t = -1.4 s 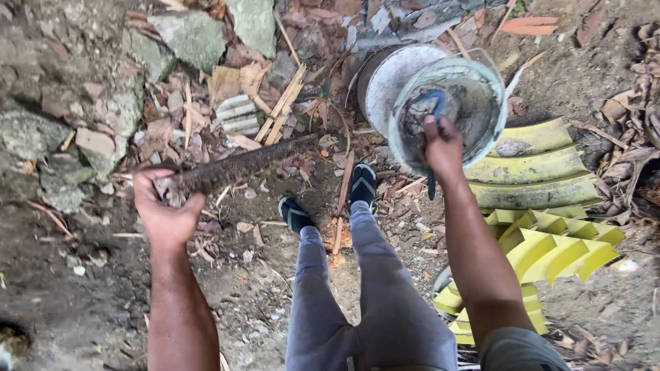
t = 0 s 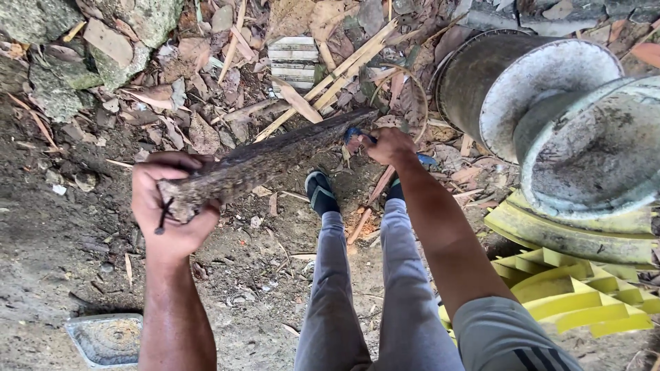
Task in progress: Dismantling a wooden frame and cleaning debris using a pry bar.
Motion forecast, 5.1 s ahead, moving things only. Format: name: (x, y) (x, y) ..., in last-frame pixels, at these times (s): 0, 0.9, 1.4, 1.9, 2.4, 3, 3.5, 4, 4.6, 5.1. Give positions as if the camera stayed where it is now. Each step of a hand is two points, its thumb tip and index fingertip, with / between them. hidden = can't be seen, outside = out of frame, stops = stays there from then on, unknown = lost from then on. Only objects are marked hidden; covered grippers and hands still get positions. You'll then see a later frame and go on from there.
weathered wooden beam: (270, 160) (263, 146) (320, 119) (331, 116) (329, 116) (337, 135) outside outside (459, 349) outside
blue pry bar: (390, 147) (400, 157) (559, 147) (550, 124) (558, 156) (461, 181) (411, 193) (595, 149) (621, 339) (422, 277)
left hand: (208, 200)/(180, 178) (215, 194)/(172, 152) (269, 146)/(236, 94) (275, 135)/(249, 99) (272, 136)/(247, 97) (267, 161)/(241, 129) unknown
right hand: (364, 140)/(371, 135) (387, 141)/(392, 147) (569, 123)/(541, 155) (546, 98)/(548, 118) (556, 140)/(576, 124) (445, 161)/(445, 167) (406, 148)/(392, 153) outside outside/(593, 285) (367, 322)/(414, 256)

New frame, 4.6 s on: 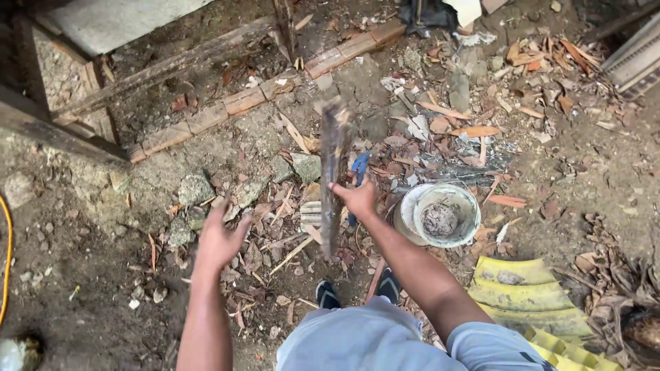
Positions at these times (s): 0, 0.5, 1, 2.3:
weathered wooden beam: (332, 177) (319, 196) (293, 179) (316, 184)
blue pry bar: (357, 189) (338, 202) (339, 218) (341, 212)
left hand: (251, 220)/(224, 200) (323, 161)/(291, 139) (300, 183)/(284, 173) (296, 196)/(286, 188)
right hand: (334, 183)/(351, 178) (324, 207)/(338, 201) (330, 212)/(342, 216) (319, 198)/(330, 205)

